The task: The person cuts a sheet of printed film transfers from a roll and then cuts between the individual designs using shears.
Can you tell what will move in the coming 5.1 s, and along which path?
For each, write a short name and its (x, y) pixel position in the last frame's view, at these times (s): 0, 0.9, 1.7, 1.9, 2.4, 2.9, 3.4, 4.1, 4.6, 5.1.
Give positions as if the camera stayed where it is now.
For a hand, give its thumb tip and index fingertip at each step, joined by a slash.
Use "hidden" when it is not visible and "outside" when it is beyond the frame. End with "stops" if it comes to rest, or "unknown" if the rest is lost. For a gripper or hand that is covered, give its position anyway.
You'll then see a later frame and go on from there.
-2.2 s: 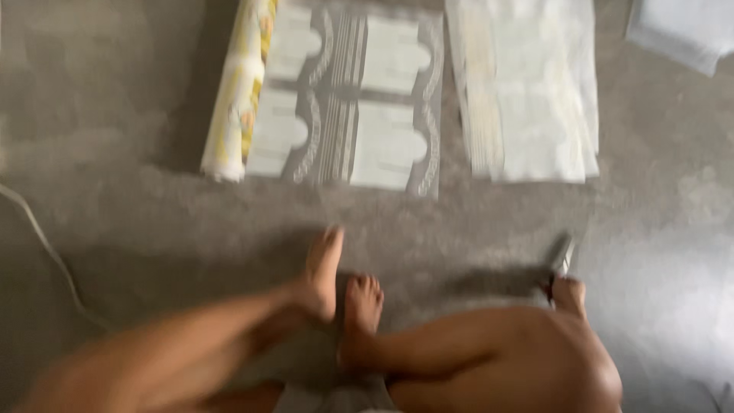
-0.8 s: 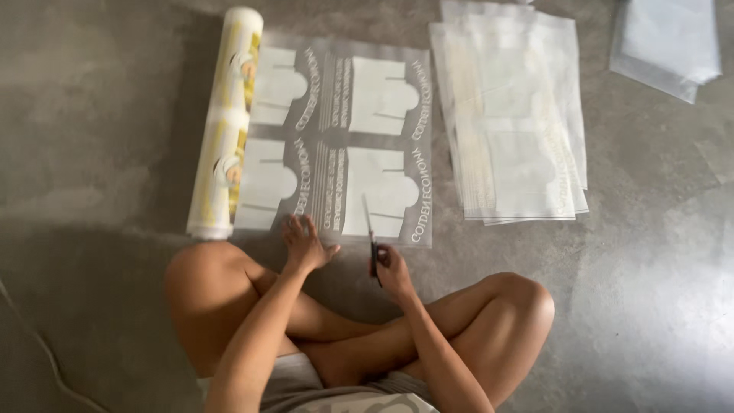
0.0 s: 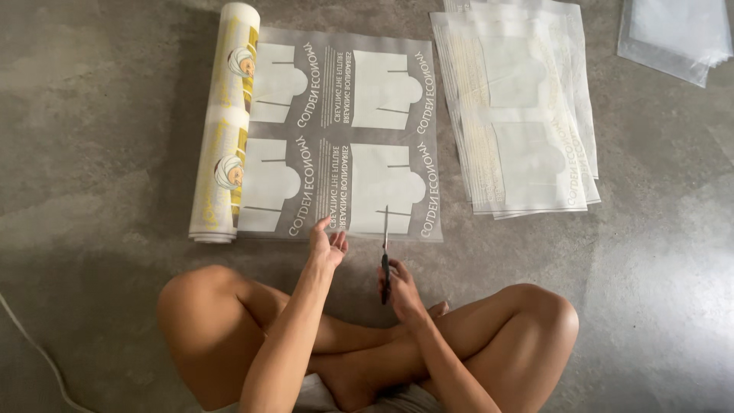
black-handled shears: (385, 258) (362, 291) (366, 298) (358, 297) (353, 294) (339, 286) (341, 285) (339, 273) stops
left hand: (329, 216)/(327, 230) (331, 237)/(336, 239) (328, 244)/(331, 245) (314, 241)/(316, 242) (315, 239)/(318, 241) (328, 240)/(327, 242) (336, 241)/(339, 245) (337, 242)/(340, 248) stops
right hand: (378, 268)/(380, 265) (359, 297)/(362, 303) (363, 306)/(366, 312) (357, 304)/(359, 310) (351, 303)/(354, 309) (336, 297)/(337, 299) (339, 295)/(338, 303) (339, 285)/(337, 292) stops

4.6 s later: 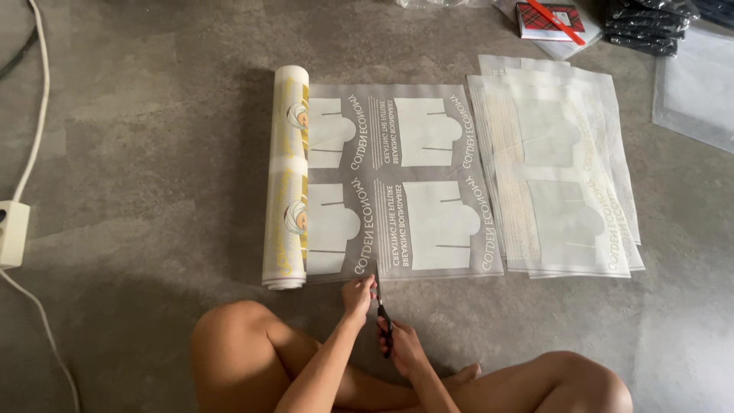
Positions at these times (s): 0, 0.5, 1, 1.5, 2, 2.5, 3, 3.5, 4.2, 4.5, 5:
black-handled shears: (381, 307) (380, 311) (380, 308) (380, 303) (381, 294) (379, 282) (378, 269) (377, 258) (378, 248) (378, 244) (376, 229)
right hand: (380, 321)/(379, 327) (379, 321)/(376, 328) (380, 323)/(377, 327) (378, 317)/(378, 323) (381, 310)/(381, 315) (378, 295)/(380, 303) (378, 279)/(375, 287) (377, 267)/(375, 275) (376, 255)/(375, 262) (376, 249)/(375, 258) (374, 235)/(372, 243)

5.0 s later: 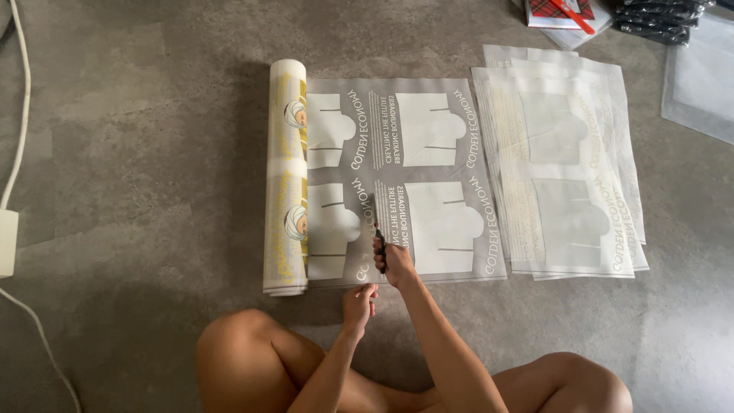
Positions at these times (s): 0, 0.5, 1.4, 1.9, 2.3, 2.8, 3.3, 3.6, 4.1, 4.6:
black-handled shears: (377, 232) (376, 213) (371, 179) (370, 167) (370, 167) (370, 155) (369, 141) (368, 128) (367, 110) (366, 99)
left hand: (373, 285)/(377, 288) (371, 282)/(380, 287) (372, 279)/(378, 284) (383, 275)/(384, 287) (393, 269)/(379, 237) (394, 268)/(381, 239) (393, 269)/(381, 239) (394, 273)/(381, 241) (395, 264)/(382, 240) (374, 250)/(381, 242)
right hand: (376, 238)/(374, 246) (375, 225)/(372, 225) (373, 196)/(369, 192) (371, 183)/(369, 181) (371, 181)/(367, 180) (371, 169)/(367, 166) (369, 152)/(367, 151) (370, 143)/(367, 139) (370, 125)/(365, 119) (365, 107)/(364, 106)

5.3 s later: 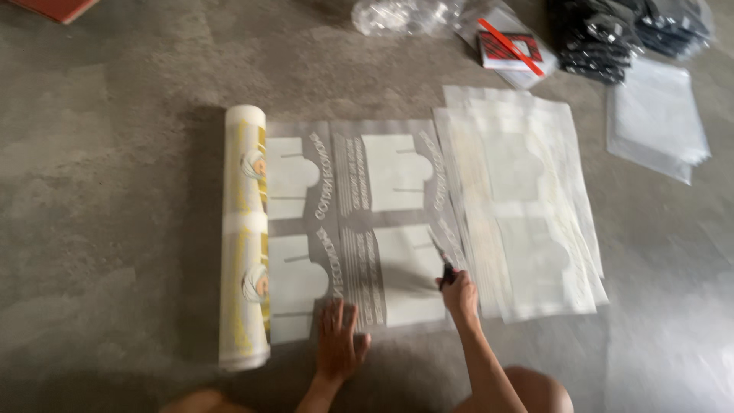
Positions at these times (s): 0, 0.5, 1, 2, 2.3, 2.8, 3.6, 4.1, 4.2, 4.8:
black-handled shears: (445, 264) (467, 289) (550, 248) (622, 321) (618, 315) (601, 293) (327, 289) (367, 298) (388, 291) (414, 282)
roll of printed transfer film: (245, 231) (245, 231) (245, 231) (245, 231) (245, 231) (245, 231) (237, 221) (255, 236) (273, 228) (346, 215)
cut sheet of printed film: (396, 220) (408, 233) (436, 211) (528, 228) (537, 215) stops
left hand: (370, 332)/(356, 303) (390, 340)/(376, 315) (425, 330)/(411, 296) (542, 355)/(538, 305) (519, 324)/(527, 297) (513, 315)/(513, 286) (243, 295)/(215, 275) (277, 311)/(238, 280) (296, 306)/(260, 275) (370, 293)/(328, 263)
right hand: (435, 274)/(449, 276) (468, 306)/(475, 302) (532, 265)/(538, 264) (590, 308)/(595, 324) (588, 302)/(593, 316) (601, 302)/(621, 307) (329, 318)/(345, 301) (374, 318)/(384, 294) (393, 312)/(407, 284) (412, 304)/(431, 280)

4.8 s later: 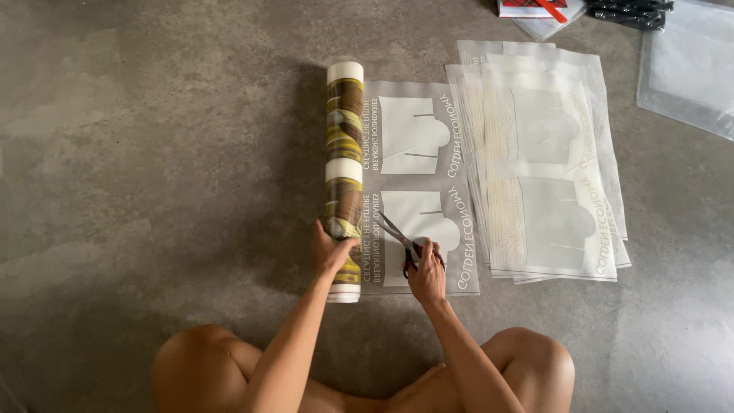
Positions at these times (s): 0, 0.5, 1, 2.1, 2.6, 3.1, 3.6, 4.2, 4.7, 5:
black-handled shears: (408, 243) (398, 245) (396, 252) (345, 353) (344, 354) (347, 347) (336, 346) (333, 343) (333, 342) (333, 331)
roll of printed transfer film: (344, 178) (306, 188) (256, 193) (244, 193) stops
left hand: (360, 245)/(322, 218) (336, 263)/(323, 230) (282, 288)/(248, 256) (318, 281)/(321, 285) (317, 287)/(318, 292) (316, 279)/(319, 281) (326, 293)/(326, 297) (328, 300)/(326, 312) (329, 302)/(327, 313) (331, 299)/(332, 308)
right hand: (406, 265)/(425, 241) (396, 268)/(414, 245) (394, 271)/(411, 251) (348, 359)/(345, 371) (346, 360)/(343, 372) (349, 353)/(345, 364) (338, 356)/(337, 365) (338, 356)/(332, 364) (337, 361)/(334, 367) (337, 347)/(332, 354)

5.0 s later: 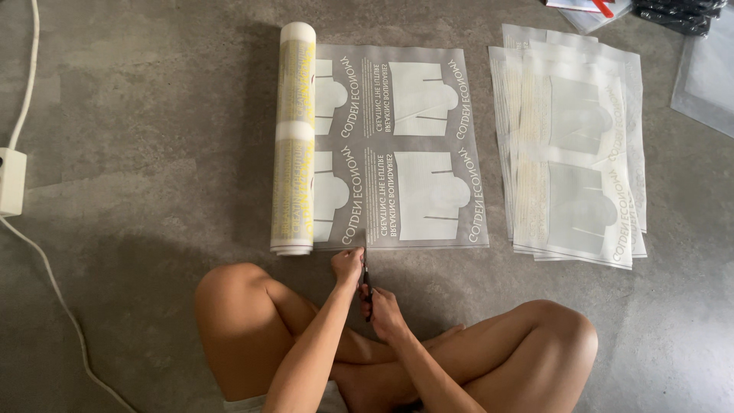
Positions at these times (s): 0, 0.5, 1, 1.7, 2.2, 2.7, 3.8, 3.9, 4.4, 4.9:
black-handled shears: (366, 275) (367, 266) (367, 257) (367, 235) (365, 220) (365, 207) (365, 179) (365, 177) (365, 159) (362, 141)
right hand: (368, 291)/(365, 295) (366, 276)/(363, 284) (366, 266)/(363, 274) (367, 243)/(362, 250) (365, 228)/(360, 234) (364, 214)/(361, 219) (362, 185)/(360, 190) (362, 183)/(359, 188) (363, 171)/(362, 171) (363, 157)/(360, 154)

